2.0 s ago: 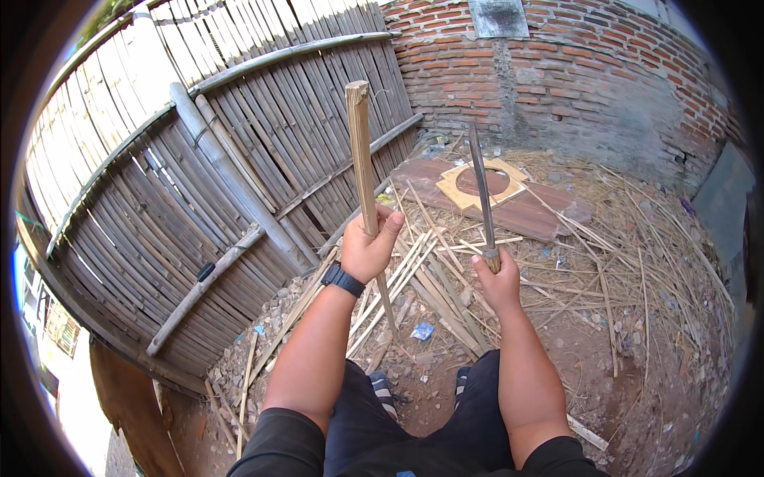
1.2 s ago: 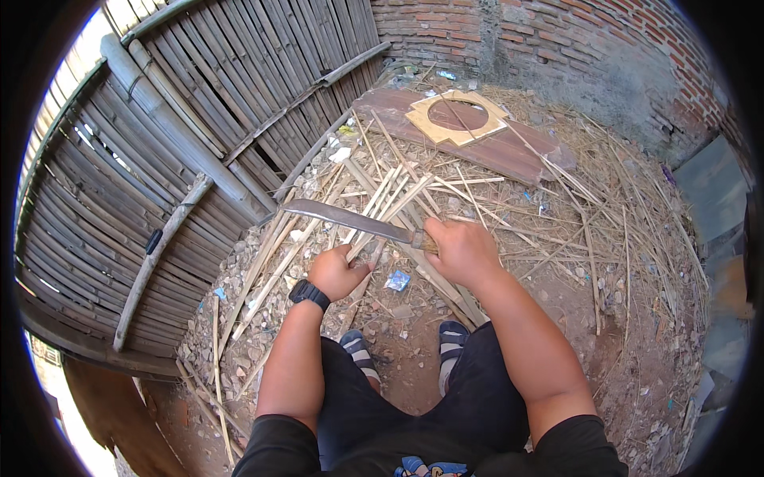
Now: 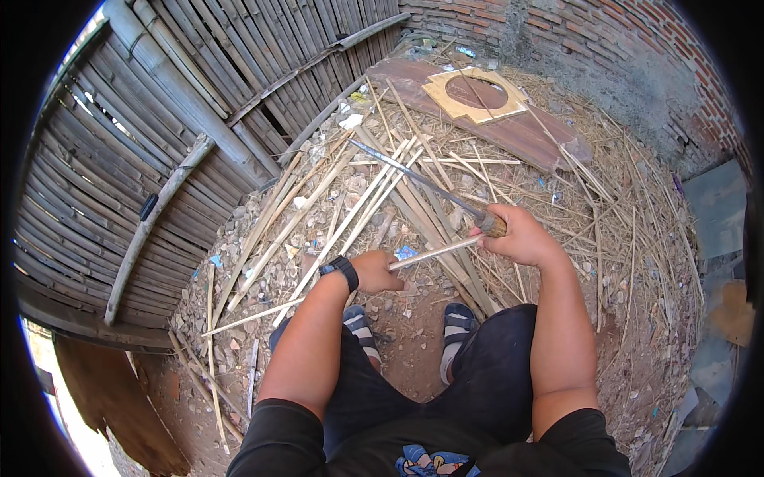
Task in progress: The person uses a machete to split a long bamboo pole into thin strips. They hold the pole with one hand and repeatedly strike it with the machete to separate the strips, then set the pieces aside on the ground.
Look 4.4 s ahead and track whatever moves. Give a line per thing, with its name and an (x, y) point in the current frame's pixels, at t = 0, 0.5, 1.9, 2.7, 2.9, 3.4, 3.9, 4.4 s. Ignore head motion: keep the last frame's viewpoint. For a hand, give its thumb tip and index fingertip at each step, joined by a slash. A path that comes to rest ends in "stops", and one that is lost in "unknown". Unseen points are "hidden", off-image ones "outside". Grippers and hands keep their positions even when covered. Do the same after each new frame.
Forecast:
machete: (436, 190) (450, 192) (469, 178) (332, 247) (315, 245) (335, 244) (313, 252) (335, 255)
wide tan bamboo slat: (358, 275) (376, 287) (253, 216) (232, 239) (220, 234) (229, 235) (250, 242) (256, 243)
left hand: (406, 292)/(389, 281) (264, 292)/(269, 309) (185, 160)/(192, 151) (114, 263)/(162, 180) (117, 251)/(160, 166) (119, 260)/(163, 171) (112, 267)/(153, 181) (107, 263)/(149, 186)
right hand: (483, 244)/(481, 226) (484, 238)/(489, 214) (494, 233)/(501, 212) (350, 290)/(362, 277) (346, 290)/(358, 274) (353, 291)/(362, 275) (349, 299)/(354, 278) (366, 302)/(371, 290)

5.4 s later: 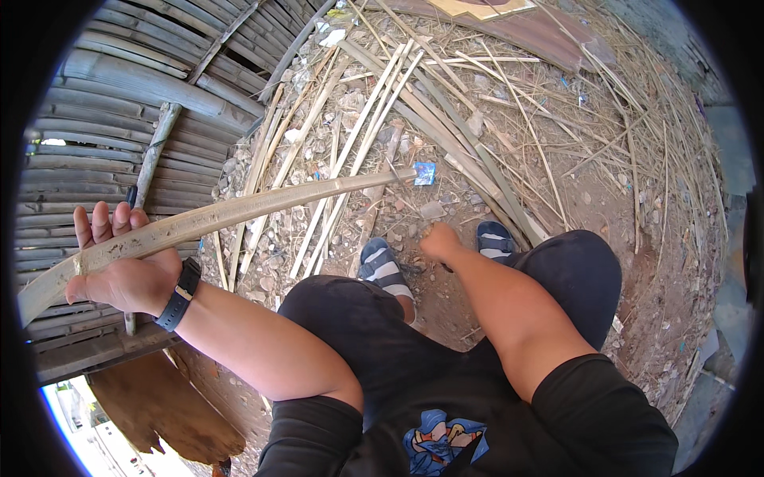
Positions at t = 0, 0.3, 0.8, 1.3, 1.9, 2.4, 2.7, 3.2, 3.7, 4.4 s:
machete: (408, 193) (362, 200) (420, 205) (467, 56) (512, 90) (487, 91) (477, 93) (495, 82) (520, 73) (506, 71)
wide tan bamboo slat: (233, 211) (230, 210) (227, 219) (223, 308) (231, 378) (209, 387) (243, 384) (268, 350) stops
right hand: (408, 242)/(416, 229) (399, 246)/(406, 227) (421, 237)/(430, 231) (491, 120)/(499, 113) (520, 136)/(529, 135) (505, 135)/(511, 132) (504, 136)/(511, 133) (511, 131)/(522, 128) (527, 118)/(537, 118) (515, 116)/(523, 115)

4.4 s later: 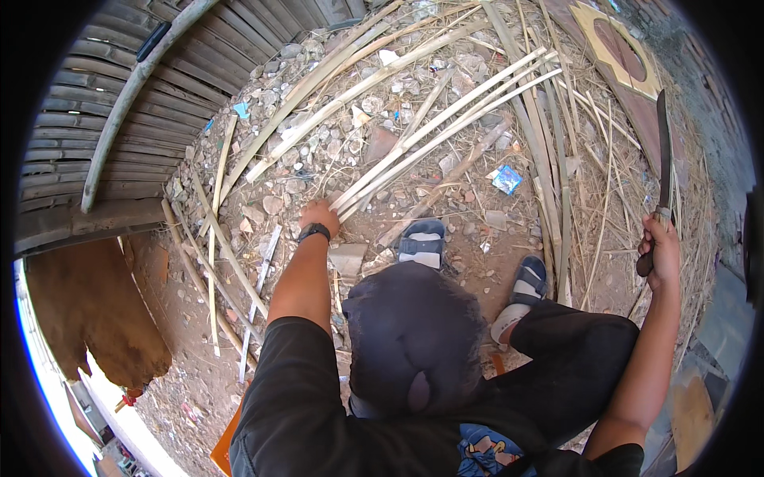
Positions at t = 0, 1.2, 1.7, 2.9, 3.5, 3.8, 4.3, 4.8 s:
machete: (665, 181) (596, 152) (649, 189) (585, 242) (545, 300) (647, 177) (648, 206) (655, 187)
thin pale bamboo strip: (432, 123) (545, 83) (590, 178) (560, 191) (555, 192) (560, 189) (566, 193) (569, 187)
left hand: (333, 212)/(322, 202) (323, 328)/(293, 332) (339, 415)/(333, 419) (341, 408)/(335, 408) (330, 407)/(332, 406) (334, 409)/(333, 410) stops
right hand: (647, 217)/(651, 220) (625, 237)/(643, 216) (645, 261)/(655, 247) (612, 295)/(620, 265) (608, 307)/(615, 276) (638, 262)/(646, 233) (643, 283)/(651, 256) (647, 272)/(653, 243)

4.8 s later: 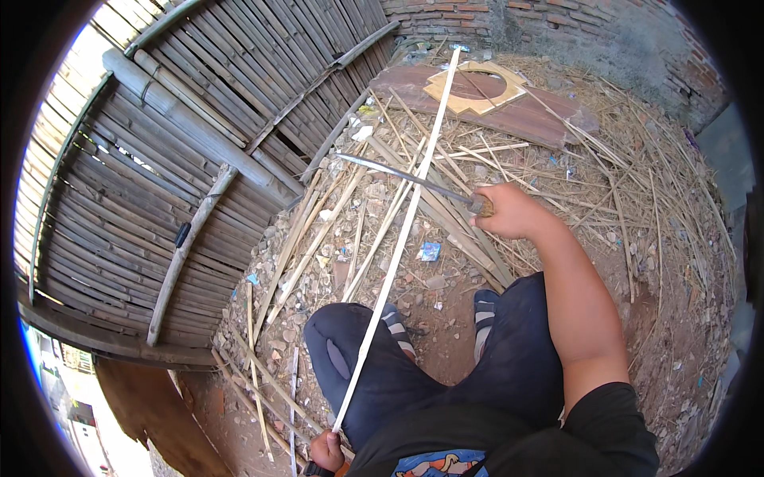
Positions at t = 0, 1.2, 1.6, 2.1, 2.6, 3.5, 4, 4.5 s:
machete: (421, 181) (390, 280) (419, 181) (427, 172) (424, 178) (388, 275) (385, 301) (390, 290)
thin pale bamboo strip: (406, 227) (397, 227) (403, 230) (414, 240) (406, 231) (397, 224) (397, 227) (405, 233)
right hand: (476, 225)/(474, 205) (453, 268)/(451, 249) (474, 222)/(472, 207) (467, 222)/(468, 209) (469, 222)/(471, 209) (460, 257)/(458, 239) (453, 283)/(450, 263) (460, 282)/(454, 260)

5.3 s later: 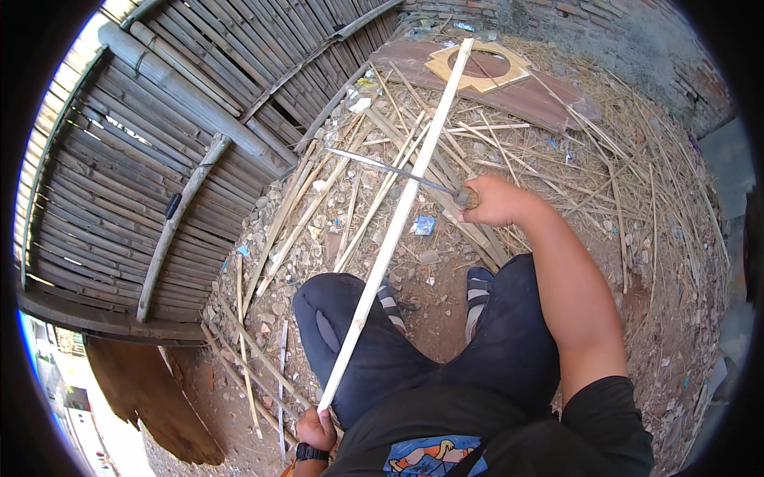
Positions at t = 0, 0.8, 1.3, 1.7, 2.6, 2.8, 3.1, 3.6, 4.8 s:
machete: (412, 176) (415, 181) (437, 163) (388, 227) (443, 130) (388, 209) (457, 124) (451, 146) (411, 179)
thin pale bamboo strip: (402, 212) (408, 221) (417, 224) (404, 205) (409, 208) (405, 197) (413, 207) (407, 202) (385, 194)
right hand: (465, 221)/(460, 201) (471, 216)/(467, 194) (483, 206)/(479, 186) (459, 225)/(454, 199) (482, 182)/(481, 162) (464, 223)/(457, 197) (491, 182)/(495, 156) (497, 188)/(500, 170) (473, 209)/(474, 193)

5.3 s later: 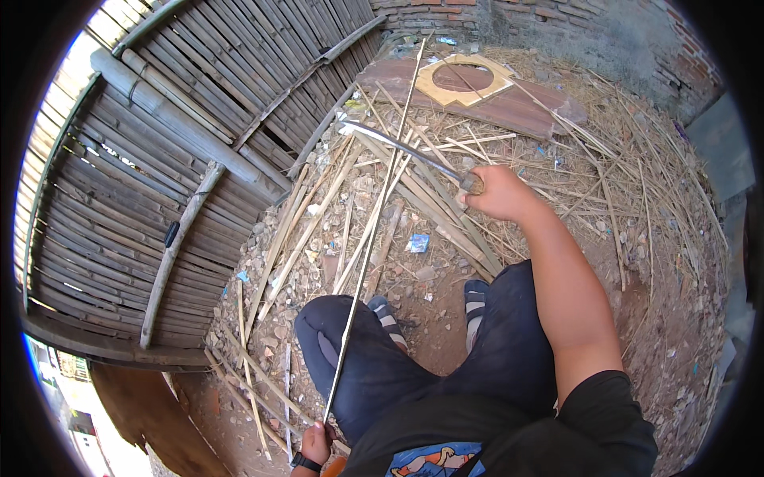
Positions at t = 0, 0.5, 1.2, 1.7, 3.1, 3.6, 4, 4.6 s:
machete: (418, 155) (414, 171) (393, 218) (401, 199) (360, 287) (357, 257) (361, 223) (378, 204)
thin pale bamboo strip: (376, 219) (364, 219) (362, 218) (370, 220) (352, 209) (343, 216) (354, 221) (364, 219)
left hand: (316, 421)/(335, 438) (316, 422)/(336, 439) (323, 424)/(340, 435) (321, 424)/(337, 435) (324, 422)/(341, 434) (332, 425)/(338, 434) (326, 420)/(339, 433) (325, 420)/(343, 435)
right hand: (464, 204)/(465, 188) (466, 219)/(464, 197) (454, 243)/(453, 220) (460, 232)/(455, 212) (429, 298)/(413, 265) (420, 270)/(427, 247) (433, 236)/(430, 221) (448, 218)/(445, 206)

